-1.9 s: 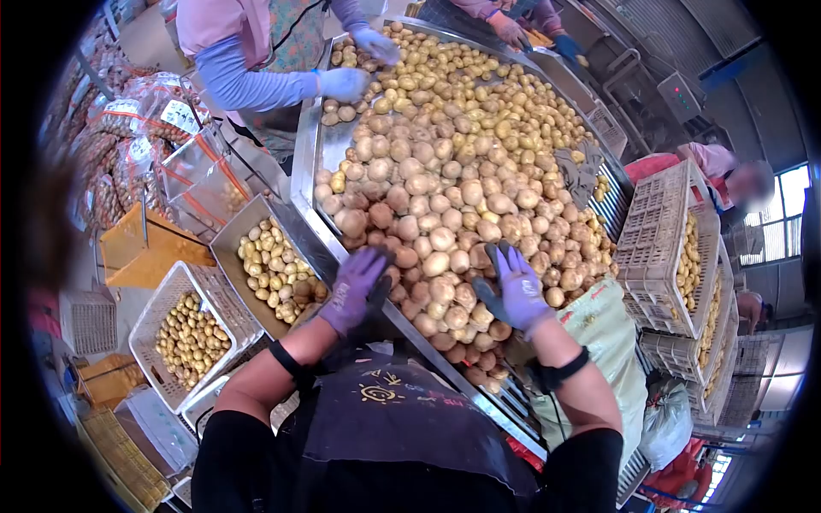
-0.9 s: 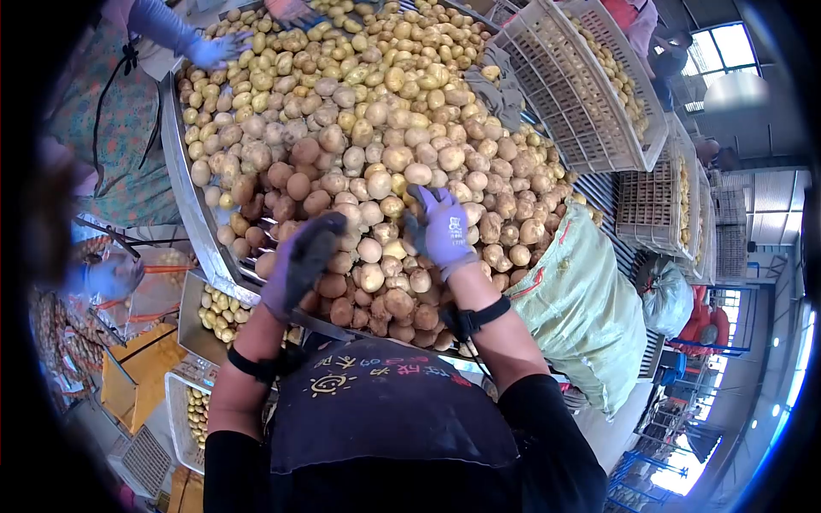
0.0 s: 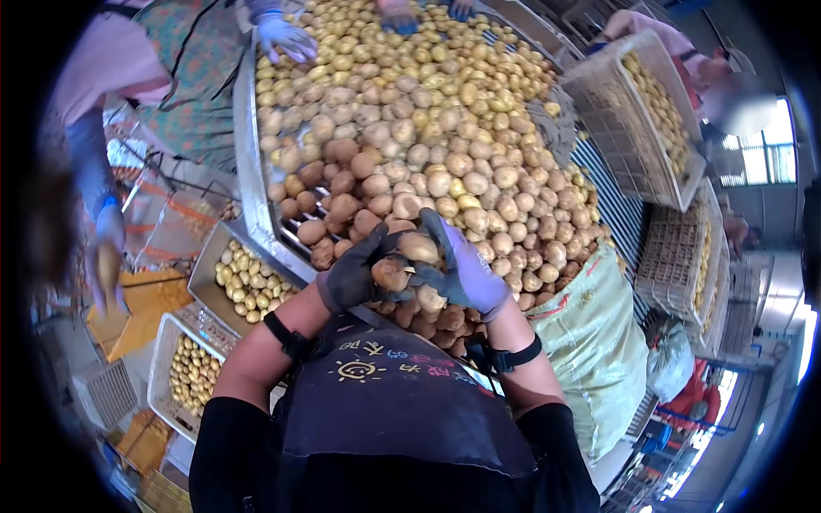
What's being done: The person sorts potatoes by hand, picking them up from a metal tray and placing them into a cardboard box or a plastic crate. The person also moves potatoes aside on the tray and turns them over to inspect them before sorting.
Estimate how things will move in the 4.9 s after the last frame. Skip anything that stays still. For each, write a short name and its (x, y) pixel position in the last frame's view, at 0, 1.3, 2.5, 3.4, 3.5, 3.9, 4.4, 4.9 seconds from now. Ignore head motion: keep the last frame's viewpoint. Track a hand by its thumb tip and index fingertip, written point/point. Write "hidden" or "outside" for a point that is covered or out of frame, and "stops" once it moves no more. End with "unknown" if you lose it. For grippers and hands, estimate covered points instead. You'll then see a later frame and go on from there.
left hand: (383, 257)/(403, 233) (228, 390)/(221, 389) (323, 155)/(315, 129) (328, 193)/(324, 169) (329, 193)/(326, 170) (328, 197)/(327, 179) (306, 180)/(299, 159) (305, 179)/(296, 160)
right hand: (422, 262)/(426, 210) (331, 318)/(314, 302) (355, 136)/(362, 105) (335, 92)/(346, 76) (321, 105)/(334, 83) (332, 161)/(322, 139) (341, 100)/(336, 89) (341, 79)/(342, 81)

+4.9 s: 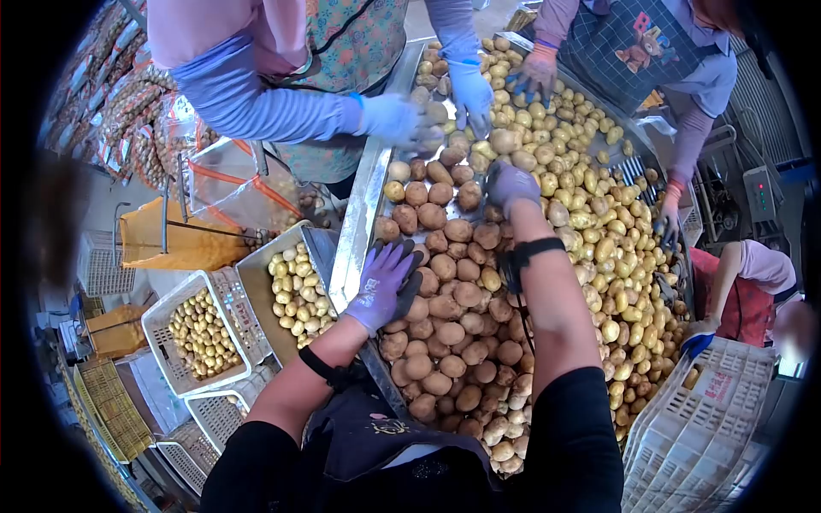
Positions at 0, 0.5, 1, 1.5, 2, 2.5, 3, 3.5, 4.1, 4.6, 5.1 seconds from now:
small yellow potato: hidden (390, 276) (342, 317) hidden hidden hidden hidden hidden hidden hidden hidden
large round brown potato: hidden hidden hidden hidden hidden hidden hidden (414, 318) (374, 327) (360, 358) (234, 419)
left hand: (415, 275)/(417, 249) (384, 264)/(403, 252) (332, 293)/(355, 282) (213, 226)/(214, 213) (319, 324)/(311, 299) (424, 243)/(425, 208) (422, 297)/(424, 263) (414, 318)/(435, 294) (366, 302)/(382, 293) (342, 312)/(377, 304) (219, 396)/(230, 401)
right hand: (498, 173)/(496, 173) (419, 215)/(414, 198) (388, 218)/(378, 202) (425, 279)/(431, 252) (415, 353)/(431, 325) (448, 289)/(466, 250) (482, 244)/(494, 213) (442, 298)/(449, 261) (443, 221)/(450, 204) (401, 255)/(407, 238) (400, 319)/(399, 299)

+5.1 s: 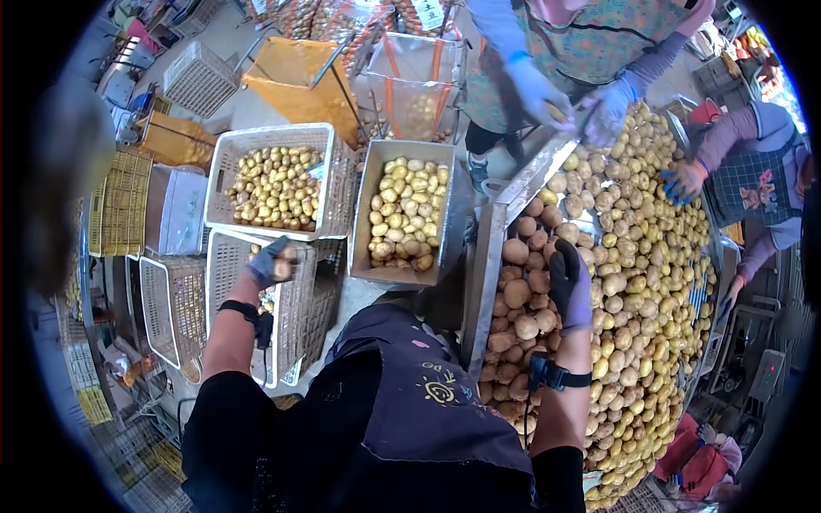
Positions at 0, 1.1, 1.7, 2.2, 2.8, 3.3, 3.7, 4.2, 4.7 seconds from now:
oblong golden-brown potato: hidden hidden hidden hidden (580, 247) (577, 259) (566, 288) (521, 293) (482, 285)
left hand: (284, 236)/(291, 248) (573, 229)/(587, 213) (553, 245)/(563, 227) (550, 243)/(565, 228) (553, 244)/(563, 227) (580, 238)/(597, 250) (551, 240)/(582, 246) (526, 255)/(548, 277) (501, 270)/(513, 274)
right hand: (552, 251)/(557, 237) (581, 255)/(605, 237) (615, 244)/(634, 238) (602, 284)/(610, 273) (623, 282)/(625, 269) (618, 276)/(621, 255) (600, 292)/(567, 267) (578, 330)/(593, 312) (558, 337)/(577, 329)

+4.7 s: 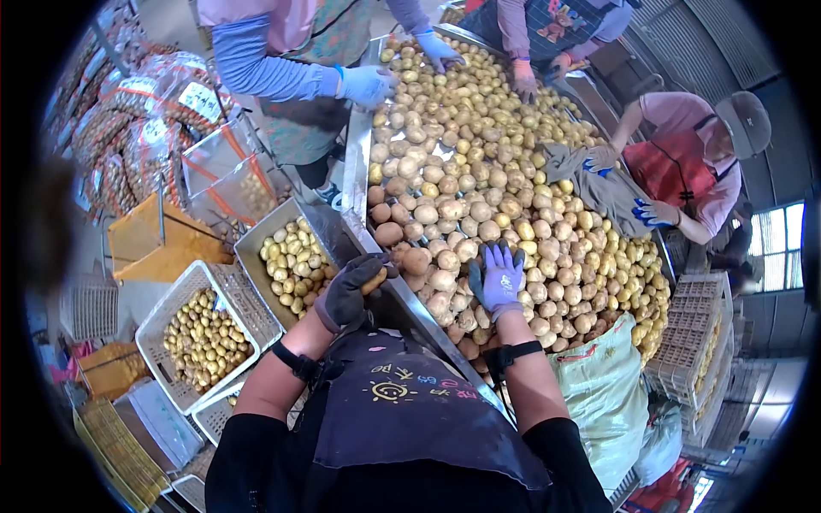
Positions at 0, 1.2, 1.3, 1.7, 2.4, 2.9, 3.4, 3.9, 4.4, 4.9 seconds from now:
smooth yellow potato: hidden hidden hidden hidden hidden hidden hidden hidden (448, 143) (479, 187)
left hand: (375, 258)/(388, 253) (447, 146)/(443, 138) (448, 188)/(441, 164) (432, 194)/(428, 159) (414, 194)/(410, 170) (413, 190)/(411, 170) (414, 190)/(423, 181) (333, 223)/(328, 206) (419, 224)/(413, 206) (428, 222)/(427, 210)
right hand: (474, 261)/(485, 243) (477, 257)/(488, 241) (490, 232)/(497, 218) (461, 162)/(481, 148) (471, 133)/(484, 122) (481, 129)/(489, 122) (470, 171)/(455, 157) (466, 182)/(465, 180) (443, 154)/(441, 132) (471, 197)/(469, 166)

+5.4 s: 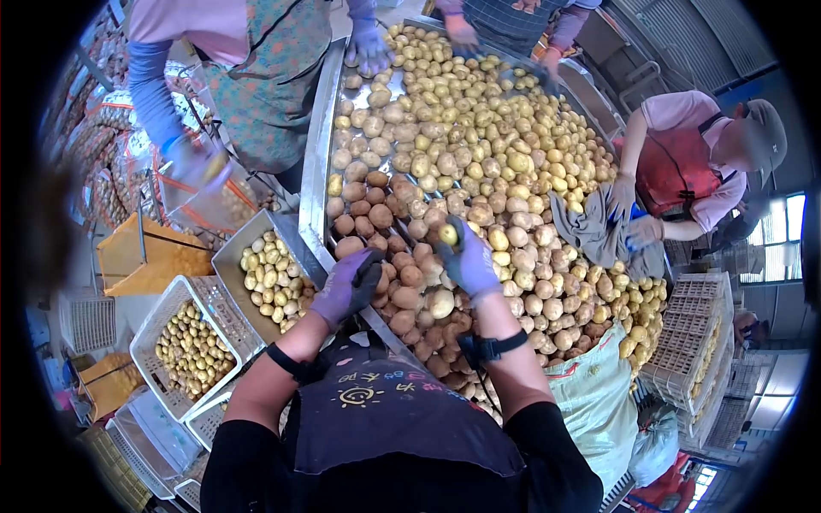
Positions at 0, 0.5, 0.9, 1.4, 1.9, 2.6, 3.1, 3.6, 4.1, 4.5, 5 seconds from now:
left hand: (381, 267)/(381, 252) (391, 233)/(389, 210) (393, 233)/(396, 211) (395, 229)/(404, 218) (291, 222)/(297, 209) (386, 242)/(385, 208) (379, 167)/(372, 141) (349, 212)/(348, 182) (345, 206)/(340, 177) (356, 263)/(349, 234) (328, 253)/(333, 241)
right hand: (441, 234)/(451, 211) (415, 193)/(427, 161) (477, 186)/(481, 182) (475, 183)/(480, 176) (406, 221)/(400, 203) (418, 254)/(438, 224) (409, 251)/(416, 224) (415, 183)/(419, 157) (420, 183)/(432, 159) (412, 286)/(413, 266) (382, 175)/(377, 158)

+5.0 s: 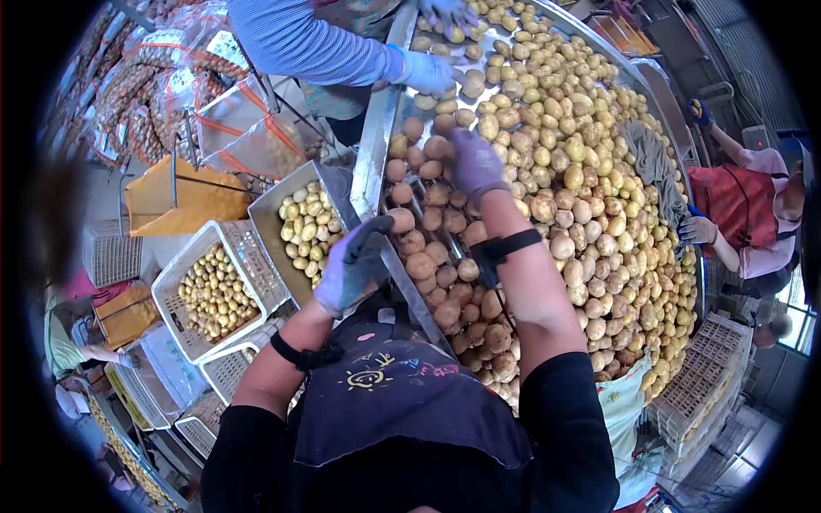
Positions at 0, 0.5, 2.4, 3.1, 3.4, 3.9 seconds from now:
pale cream potato: hidden (492, 305) (281, 319) hidden hidden hidden
left hand: (383, 238)/(390, 222) (428, 281)/(449, 257) (274, 313)/(283, 296) (375, 299)/(376, 271) (487, 253)/(485, 212) (426, 144)/(425, 117)
right hand: (453, 151)/(449, 130) (500, 263)/(512, 232) (304, 311)/(299, 280) (512, 290)/(528, 269) (530, 263)/(558, 239) (477, 225)/(494, 196)

